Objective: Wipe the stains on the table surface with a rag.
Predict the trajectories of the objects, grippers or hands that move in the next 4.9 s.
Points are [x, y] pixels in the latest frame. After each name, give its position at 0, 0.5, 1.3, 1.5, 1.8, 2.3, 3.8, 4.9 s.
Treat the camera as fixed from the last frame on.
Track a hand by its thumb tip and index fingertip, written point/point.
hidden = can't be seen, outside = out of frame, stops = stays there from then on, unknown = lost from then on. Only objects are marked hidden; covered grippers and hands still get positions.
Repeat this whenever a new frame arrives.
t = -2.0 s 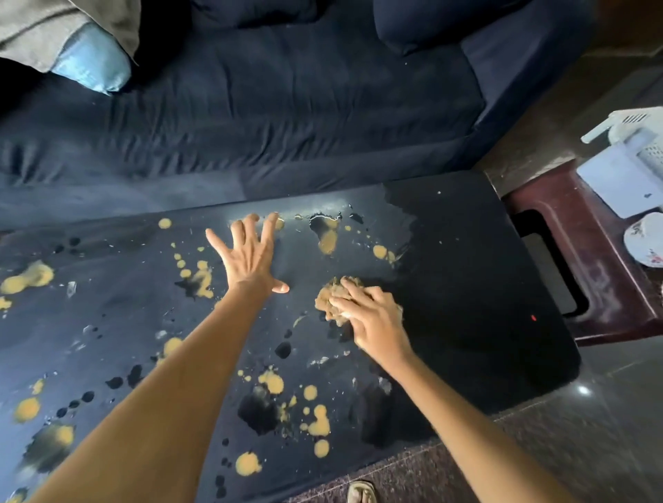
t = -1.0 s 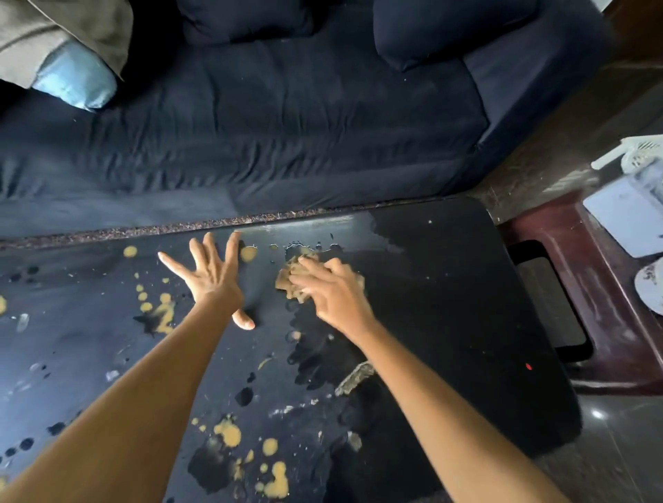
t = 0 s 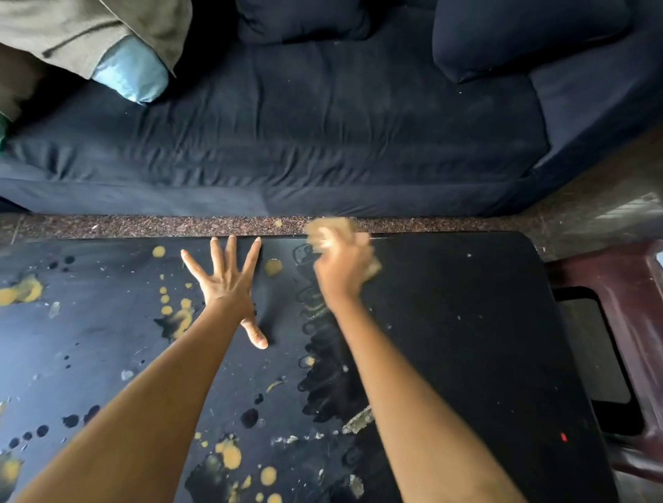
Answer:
crumpled tan rag: [338, 240] [437, 247] [386, 269] [299, 299] [409, 282] [382, 282] [322, 283] [367, 366]
left hand: [269, 346]/[251, 237] [271, 344]/[246, 235] [269, 345]/[247, 238] [266, 341]/[228, 241] [273, 337]/[218, 250] [252, 336]/[204, 248] [237, 346]/[192, 241] [222, 343]/[197, 295]
right hand: [330, 255]/[329, 234] [433, 259]/[430, 238] [376, 285]/[388, 265] [313, 317]/[287, 303] [403, 293]/[409, 274] [381, 293]/[375, 268] [333, 309]/[309, 282] [360, 394]/[351, 353]

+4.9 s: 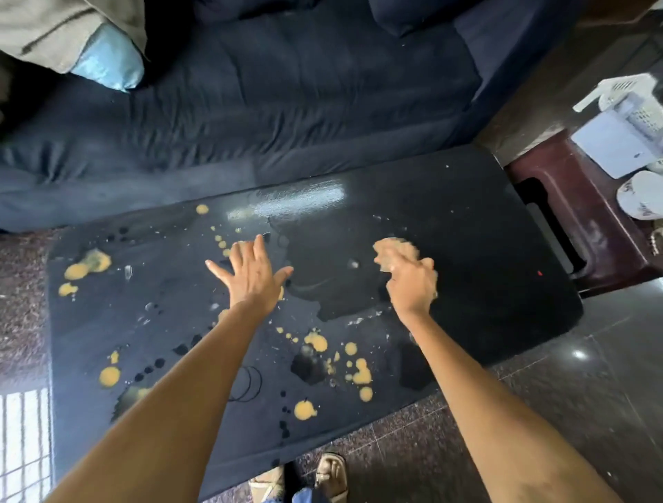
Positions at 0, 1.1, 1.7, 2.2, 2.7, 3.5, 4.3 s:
crumpled tan rag: [398, 257] [435, 315] [440, 341] [408, 358] [349, 368] [266, 376] [343, 368]
left hand: [287, 262]/[253, 232] [303, 328]/[266, 280] [309, 346]/[277, 299] [274, 366]/[242, 317] [208, 384]/[205, 349] [187, 392]/[197, 366] [163, 407]/[162, 357]
right hand: [398, 279]/[383, 252] [434, 334]/[430, 306] [431, 367]/[429, 335] [408, 382]/[402, 352] [352, 394]/[337, 367] [277, 408]/[258, 380] [343, 392]/[338, 360]

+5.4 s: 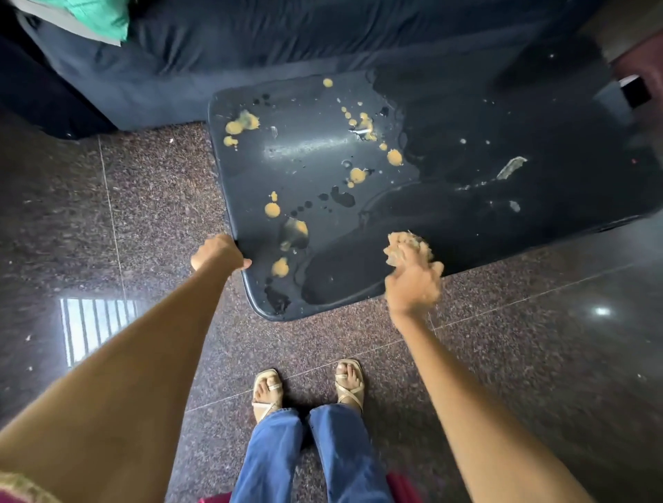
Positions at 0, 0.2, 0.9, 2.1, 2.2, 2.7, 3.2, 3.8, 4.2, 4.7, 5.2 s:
crumpled tan rag: [408, 253] [298, 281] [345, 239] [352, 195] [283, 212] [329, 178] [365, 140] [319, 141] [332, 103] [330, 79] [351, 75]
left hand: [249, 266]/[230, 260] [251, 268]/[230, 252] [243, 253]/[230, 248] [243, 216]/[213, 188] [245, 214]/[208, 164] [241, 214]/[203, 148] [242, 213]/[206, 149] [255, 209]/[212, 173] [227, 103]/[208, 122] [205, 97]/[204, 121] [198, 94]/[202, 121]
right hand: [400, 274]/[399, 250] [309, 310]/[291, 287] [350, 258]/[334, 237] [343, 218]/[352, 196] [291, 242]/[276, 212] [337, 206]/[323, 179] [370, 161]/[357, 141] [328, 160]/[307, 144] [335, 127]/[327, 102] [323, 99]/[327, 77] [336, 85]/[337, 73]

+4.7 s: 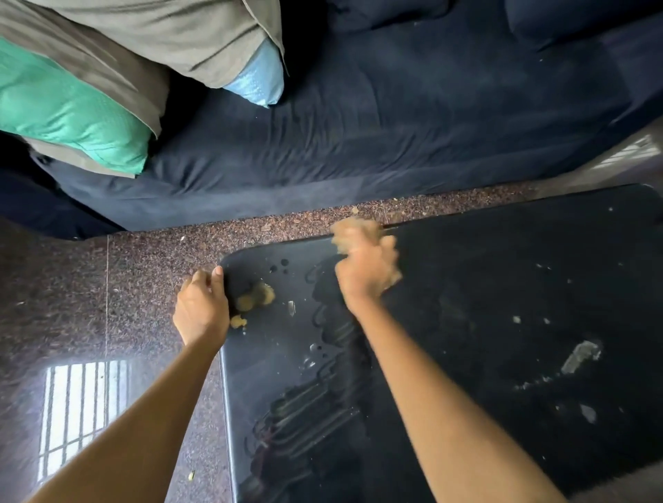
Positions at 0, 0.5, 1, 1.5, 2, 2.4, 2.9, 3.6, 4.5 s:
crumpled tan rag: [359, 240] [383, 231] [358, 240] [253, 293] [250, 311] [341, 296] [367, 331] [326, 392] [293, 385]
left hand: [213, 268]/[210, 287] [205, 264]/[208, 286] [199, 267]/[210, 281] [179, 271]/[195, 285] [191, 285]/[201, 297] [204, 290]/[207, 307] [194, 331]/[200, 343] [187, 384]/[194, 393] [158, 375]/[170, 381]
right hand: [350, 261]/[356, 236] [366, 241]/[366, 224] [366, 252]/[344, 230] [271, 305]/[240, 301] [247, 344]/[228, 318] [324, 321]/[324, 284] [372, 353]/[352, 322] [315, 412]/[310, 384] [303, 405]/[287, 373]

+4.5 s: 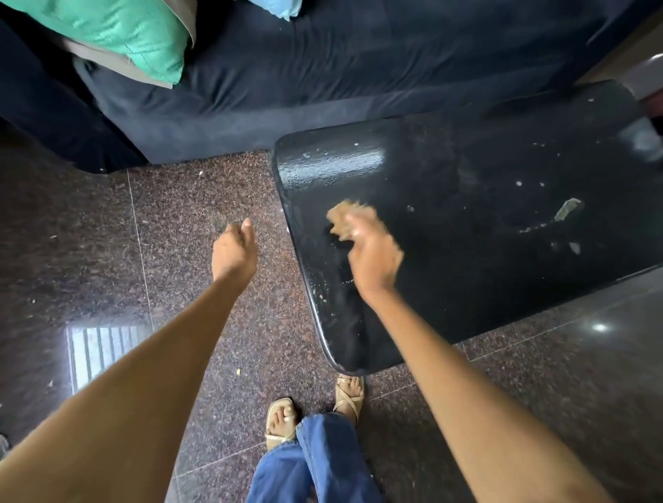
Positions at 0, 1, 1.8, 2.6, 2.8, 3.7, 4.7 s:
crumpled tan rag: [353, 223] [310, 238] [325, 338] [335, 309] [372, 307] [412, 292] [445, 267]
left hand: [246, 217]/[248, 234] [253, 215]/[252, 230] [286, 250]/[279, 256] [287, 239]/[279, 245] [293, 257]/[285, 258] [328, 254]/[321, 238] [321, 260]/[295, 202]
right hand: [363, 237]/[347, 214] [323, 252]/[294, 237] [323, 356]/[300, 349] [331, 320]/[311, 309] [375, 321]/[357, 299] [417, 313]/[405, 293] [448, 277]/[439, 255]

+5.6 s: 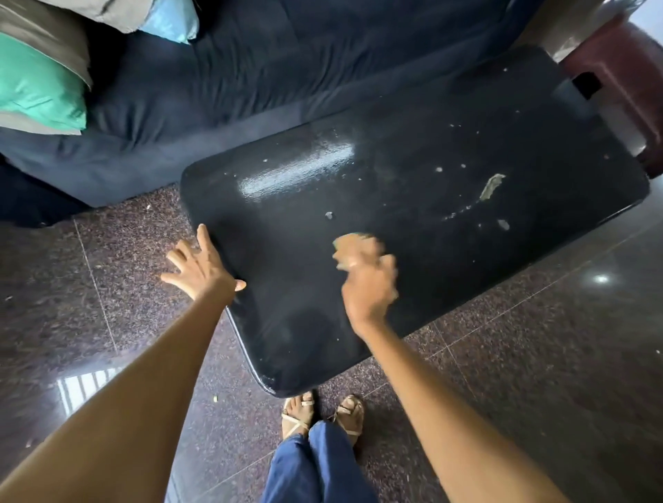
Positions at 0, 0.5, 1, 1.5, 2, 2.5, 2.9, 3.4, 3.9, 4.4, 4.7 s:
crumpled tan rag: [358, 254] [349, 260] [245, 312] [385, 316] [274, 334] [225, 239] [307, 155] [283, 147] [272, 161] [456, 96] [411, 103]
left hand: [242, 286]/[198, 226] [219, 241]/[182, 238] [194, 274]/[183, 272] [214, 286]/[194, 289] [211, 262]/[193, 263] [177, 209]/[178, 214] [152, 183]/[173, 200] [161, 183]/[168, 198] [208, 185]/[183, 191] [291, 139]/[268, 139] [292, 140]/[270, 143]
right hand: [359, 273]/[372, 250] [359, 293]/[342, 267] [252, 322]/[229, 314] [389, 331]/[371, 318] [288, 346]/[260, 339] [224, 259]/[203, 235] [300, 162]/[304, 135] [297, 166]/[272, 149] [280, 181]/[258, 163] [457, 117]/[444, 95] [406, 102]/[410, 94]

